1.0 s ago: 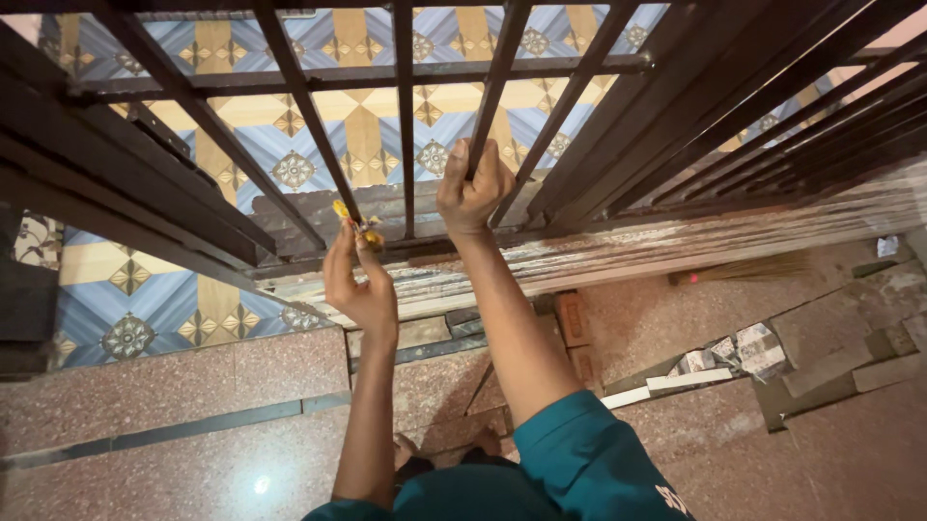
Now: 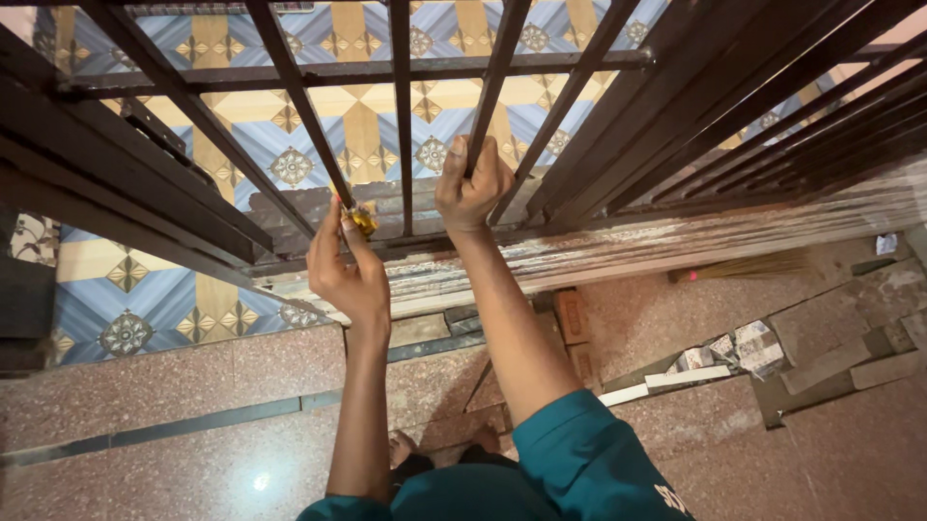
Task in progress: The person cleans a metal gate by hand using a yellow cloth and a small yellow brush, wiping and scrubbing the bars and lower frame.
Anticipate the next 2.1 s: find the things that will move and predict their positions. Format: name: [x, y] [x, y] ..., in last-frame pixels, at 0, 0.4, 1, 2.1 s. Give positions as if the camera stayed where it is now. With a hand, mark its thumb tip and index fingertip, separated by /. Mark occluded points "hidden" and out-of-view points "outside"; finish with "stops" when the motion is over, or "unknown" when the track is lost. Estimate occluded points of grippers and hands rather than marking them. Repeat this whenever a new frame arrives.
small yellow cleaning cloth: [358, 217] [338, 188] [361, 238] [268, 188]
left hand: [345, 218]/[331, 194] [342, 210]/[315, 183] [359, 250]/[347, 232] [251, 194]/[229, 172]

